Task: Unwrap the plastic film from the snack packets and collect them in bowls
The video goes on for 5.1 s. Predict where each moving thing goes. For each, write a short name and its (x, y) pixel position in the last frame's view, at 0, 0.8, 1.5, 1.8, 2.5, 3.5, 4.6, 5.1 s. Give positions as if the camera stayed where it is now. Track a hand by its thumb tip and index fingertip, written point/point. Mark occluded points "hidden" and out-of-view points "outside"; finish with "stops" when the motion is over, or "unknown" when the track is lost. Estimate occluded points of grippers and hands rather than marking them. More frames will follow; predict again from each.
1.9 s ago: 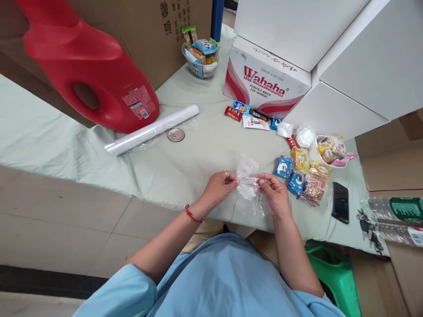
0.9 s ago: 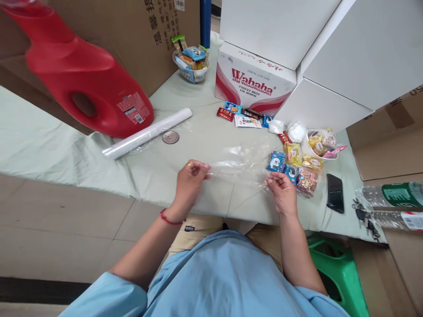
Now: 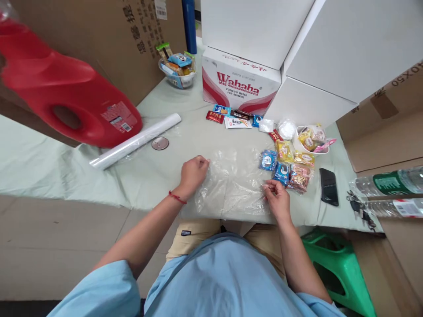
clear plastic film sheet: (233, 183) (226, 175) (225, 179) stops
dark brown snack packet: (241, 115) (241, 115) (240, 114) (239, 114) (229, 149) (223, 169) stops
left hand: (209, 161)/(208, 167) (208, 172)/(211, 158) (198, 178)/(203, 161) (198, 179)/(202, 162) (199, 188)/(203, 162) (197, 194)/(204, 160) (197, 193)/(203, 159) (191, 183)/(201, 164)
right hand: (263, 186)/(265, 183) (238, 177)/(235, 169) (246, 120)/(248, 116) (241, 117)/(243, 112) (230, 147)/(231, 148) (223, 177)/(222, 162) (225, 175)/(220, 162) (233, 189)/(230, 170)

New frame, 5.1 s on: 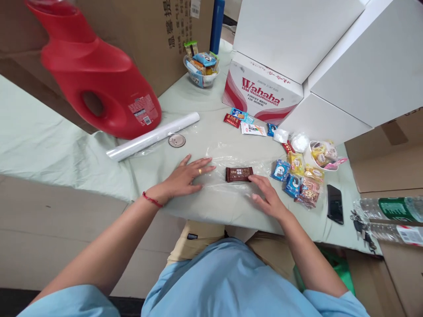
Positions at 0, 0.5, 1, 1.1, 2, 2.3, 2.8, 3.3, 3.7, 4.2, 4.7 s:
clear plastic film sheet: (233, 183) (229, 175) (233, 164) (232, 163) (233, 171) (235, 172) (233, 173) (238, 172) (238, 173) (218, 174) (264, 149)
dark brown snack packet: (239, 174) (239, 174) (239, 174) (239, 174) (236, 174) (235, 174) (232, 174) (235, 173) (236, 174) (223, 174) (266, 148)
left hand: (205, 186)/(216, 167) (204, 182)/(207, 176) (218, 190)/(224, 187) (233, 195)/(241, 190) (211, 164)/(215, 159) (220, 156)/(216, 158) (219, 177)/(213, 173) (238, 187)/(240, 174) (233, 188)/(240, 175) (216, 195)/(225, 187) (209, 195)/(215, 191)
right hand: (248, 197)/(246, 177) (260, 170)/(256, 172) (260, 153)/(259, 147) (256, 150)/(254, 144) (243, 179)/(232, 175) (243, 180)/(230, 175) (240, 181)/(228, 177) (253, 175)/(247, 165) (251, 169)/(250, 167) (219, 177)/(224, 170) (270, 146)/(266, 143)

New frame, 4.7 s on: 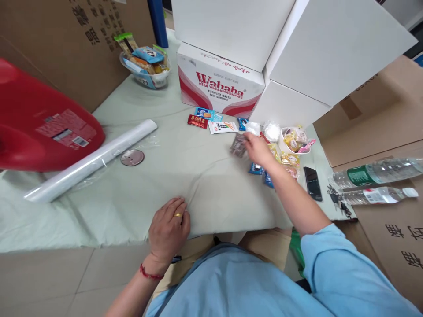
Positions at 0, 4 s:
dark brown snack packet: (239, 145) (249, 149)
clear plastic bowl: (147, 70) (197, 99)
left hand: (184, 211)/(190, 205) (195, 114)/(187, 126)
right hand: (242, 143)/(237, 140) (306, 206)/(299, 202)

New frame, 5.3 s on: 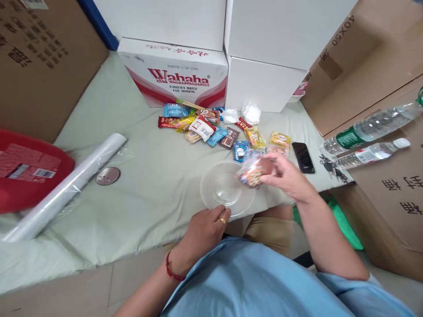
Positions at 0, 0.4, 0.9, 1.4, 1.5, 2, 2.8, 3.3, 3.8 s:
brown nut snack packet: (255, 171) (216, 187) (216, 193) stops
blue snack packet: (258, 160) (258, 160) (257, 161) (270, 160) (271, 166) (230, 185) (233, 186) (233, 186) hidden
blue snack packet: (241, 151) (241, 151) (241, 151) (241, 151) (241, 151) (241, 151) (240, 152) (252, 141) (219, 183)
left hand: (224, 216)/(228, 216) (224, 217)/(231, 211) (195, 212)/(199, 212) (204, 216)/(207, 217) (204, 216)/(207, 215) (209, 214)/(223, 203) (209, 215)/(222, 201) (210, 208)/(222, 199) (213, 206)/(226, 198)
right hand: (259, 179)/(261, 163) (216, 184)/(215, 183) (263, 155)/(264, 162) (269, 160)/(274, 157) (269, 167)/(272, 158) (238, 181)/(235, 180) (241, 145)/(246, 153) (250, 140)/(252, 134) (215, 173)/(212, 174)

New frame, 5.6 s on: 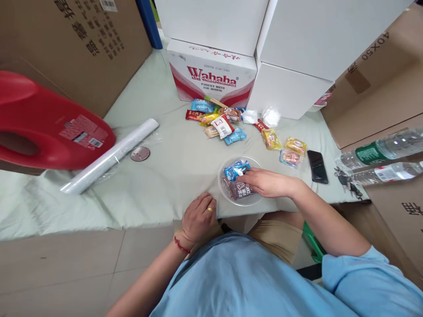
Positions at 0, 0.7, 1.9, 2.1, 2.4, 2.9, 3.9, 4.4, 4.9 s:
pink and light blue snack packet: (290, 158) (290, 158) (236, 184) (237, 187) (236, 192) stops
yellow snack packet: (271, 139) (271, 139) (271, 139) (271, 139) (271, 139) (266, 143) (249, 166) (249, 171) (251, 173)
left hand: (212, 205)/(219, 202) (242, 188)/(248, 178) (219, 187)/(217, 172) (228, 194)/(231, 178) (237, 195)/(247, 182) (236, 195)/(246, 182) (247, 188)/(257, 175) (248, 185)/(257, 172) (251, 183)/(256, 174)

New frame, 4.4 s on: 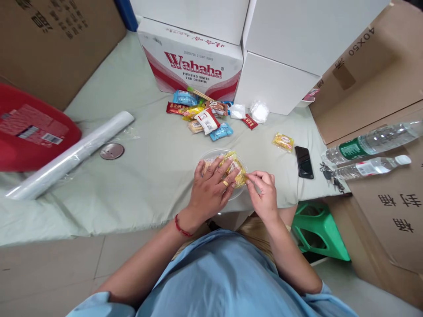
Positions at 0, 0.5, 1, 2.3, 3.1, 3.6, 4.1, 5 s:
clear plastic bowl: (222, 175) (222, 175) (222, 175) (224, 185) (229, 186) (227, 186) (226, 185) (297, 131)
yellow snack packet: (234, 169) (236, 170) (236, 169) (240, 185) (240, 185) (240, 185) (240, 185) hidden
yellow snack packet: (283, 142) (283, 142) (276, 140) (212, 168) (216, 171) (214, 169) (221, 164) hidden
left hand: (233, 184)/(242, 170) (235, 182)/(241, 172) (235, 182)/(242, 172) (204, 172)/(202, 163) (205, 169)/(208, 164) (202, 169)/(207, 165) (164, 186)/(171, 184) (175, 198)/(178, 192)
right hand: (248, 181)/(243, 174) (261, 164)/(258, 157) (280, 139)/(282, 144) (215, 163)/(209, 157) (218, 167)/(209, 167) (215, 163)/(207, 152) (245, 172)/(241, 172) (304, 136)/(307, 137)

